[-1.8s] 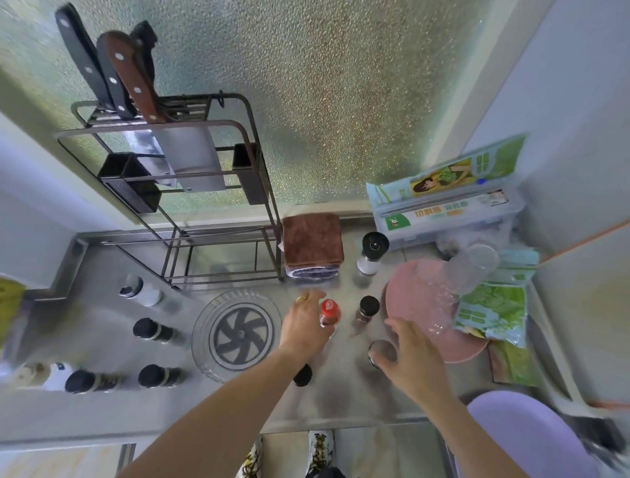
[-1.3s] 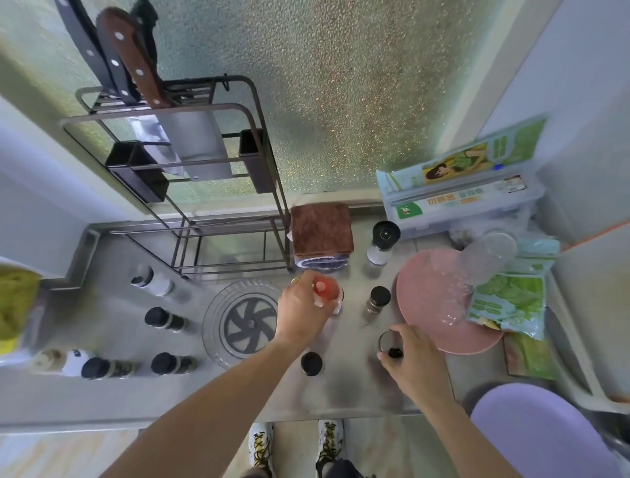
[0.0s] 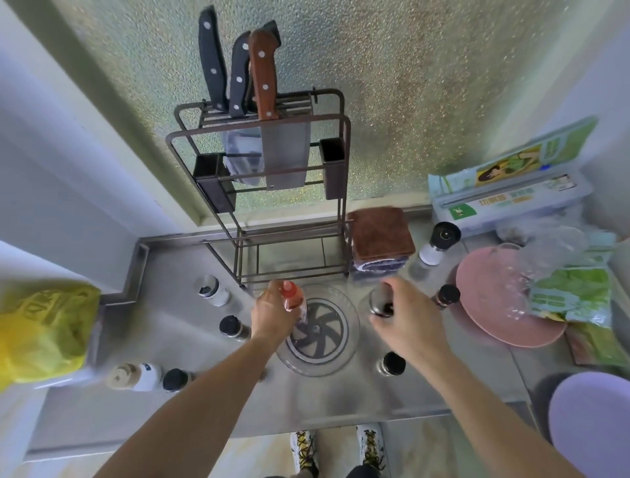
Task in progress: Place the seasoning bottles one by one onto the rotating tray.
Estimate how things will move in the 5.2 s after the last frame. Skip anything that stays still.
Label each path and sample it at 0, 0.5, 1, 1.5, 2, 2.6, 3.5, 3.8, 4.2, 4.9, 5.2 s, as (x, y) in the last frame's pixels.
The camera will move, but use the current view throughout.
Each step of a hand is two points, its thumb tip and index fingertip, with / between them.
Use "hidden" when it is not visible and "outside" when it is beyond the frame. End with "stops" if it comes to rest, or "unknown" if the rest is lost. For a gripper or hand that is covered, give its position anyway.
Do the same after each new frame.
clear shaker with silver lid: (382, 302) (318, 292) stops
clear shaker with silver lid: (213, 291) (213, 291) (213, 291) (202, 298) (260, 324) (284, 326) stops
grinder with large black top: (440, 242) (440, 242) (440, 242) (440, 242) (440, 242) (440, 242) (440, 242) (437, 241) (433, 243) (348, 304) (338, 308)
black-capped brown spice jar: (444, 297) (444, 297) (444, 297) (444, 297) (444, 297) (444, 297) (444, 297) (447, 298) (404, 296) (328, 341) (340, 338)
left hand: (300, 309)/(285, 287) (296, 310)/(284, 287) (194, 293)/(203, 262) (195, 309)/(194, 282) (255, 336)/(260, 299) (265, 331)/(268, 313) (440, 293)/(443, 268) (440, 301)/(447, 286) (407, 296)/(408, 283) (331, 344)/(328, 331) (352, 337)/(337, 333)
right hand: (373, 315)/(382, 287) (316, 304)/(319, 279) (309, 310)/(319, 275) (276, 328)/(278, 318) (248, 345)/(264, 314) (279, 341)/(286, 317) (447, 249)/(449, 216) (441, 250)/(444, 226) (435, 251)/(442, 231) (343, 319)/(348, 292) (340, 321)/(339, 300)

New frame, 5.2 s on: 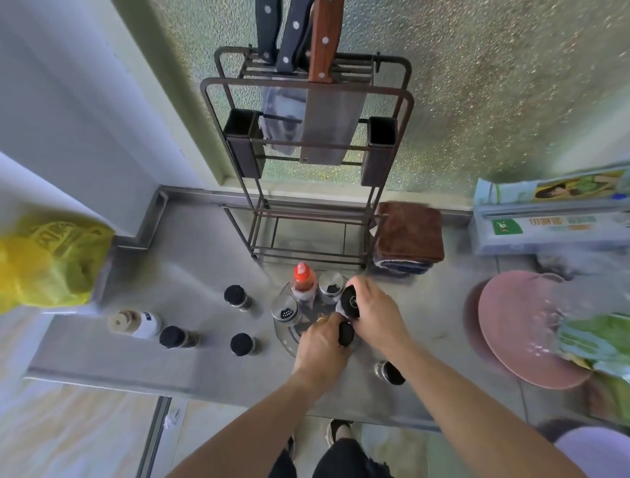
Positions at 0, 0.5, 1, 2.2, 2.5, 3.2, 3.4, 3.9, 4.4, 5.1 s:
white bottle with beige cap: (136, 323) (136, 323) (136, 323) (147, 309) (288, 336) (300, 340) (296, 336) stops
black-capped spice jar: (390, 373) (390, 373) (390, 373) (390, 373) (390, 373) (390, 373) (390, 373) (384, 374) (317, 352) (313, 347)
left hand: (358, 336)/(343, 328) (354, 345)/(347, 324) (243, 324)/(244, 302) (144, 327)/(133, 295) (280, 354)/(281, 310) (268, 354)/(297, 331) (302, 361)/(327, 344) (360, 402)/(374, 374) (297, 377)/(318, 344) (205, 347)/(218, 326)
right hand: (348, 316)/(352, 294) (371, 315)/(360, 269) (292, 313)/(286, 279) (169, 348)/(192, 305) (272, 355)/(281, 329) (298, 355)/(310, 326) (334, 364)/(339, 351) (377, 390)/(387, 371) (311, 366)/(320, 345) (258, 372)/(260, 348)

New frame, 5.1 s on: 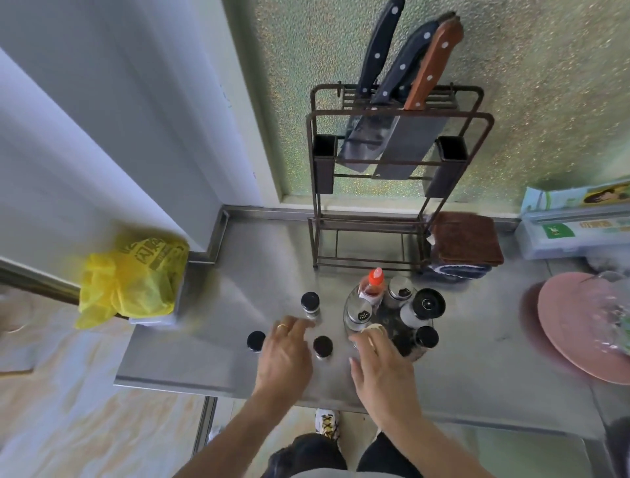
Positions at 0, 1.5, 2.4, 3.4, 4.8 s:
black-capped spice jar: (257, 342) (386, 314) stops
black-capped spice jar: (323, 347) (401, 319) (408, 322) stops
black-capped spice jar: (311, 305) (311, 305) (311, 306) (417, 288) (399, 304)
left hand: (300, 347)/(311, 328) (380, 315)/(391, 297) (303, 312)/(314, 296) (384, 324)/(395, 306) (374, 333)/(387, 308)
right hand: (352, 369)/(354, 346) (401, 329)/(403, 314) (378, 352)/(380, 345) (407, 300)/(419, 281) (409, 308)/(403, 300)

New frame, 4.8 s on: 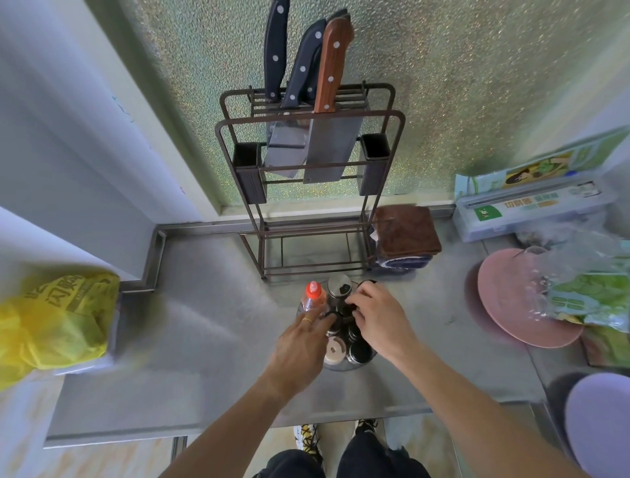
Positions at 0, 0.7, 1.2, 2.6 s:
red-capped sauce bottle: (313, 297) (313, 297) (299, 302) (156, 241)
clear shaker with silver lid: (340, 287) (340, 287) (323, 290) (187, 233)
clear shaker with silver lid: (311, 329) (311, 329) (294, 336) (161, 272)
grinder with large black top: (367, 287) (367, 287) (351, 296) (186, 233)
black-capped brown spice jar: (379, 331) (379, 331) (364, 331) (230, 265)
white bottle with beige cap: (335, 351) (335, 351) (319, 355) (179, 287)
black-capped spice jar: (359, 352) (359, 352) (344, 352) (181, 280)
black-capped spice jar: (333, 324) (333, 324) (316, 327) (178, 263)
black-capped spice jar: (354, 330) (354, 330) (343, 331) (190, 264)
black-capped spice jar: (346, 307) (345, 308) (328, 311) (201, 252)
clear round rotating tray: (340, 330) (341, 331) (328, 337) (194, 275)
left hand: (324, 341)/(335, 313) (305, 343)/(299, 314) (293, 354)/(293, 324) (164, 291)/(163, 274)
right hand: (355, 311)/(349, 303) (372, 344)/(379, 317) (359, 348)/(363, 315) (229, 277)/(234, 257)

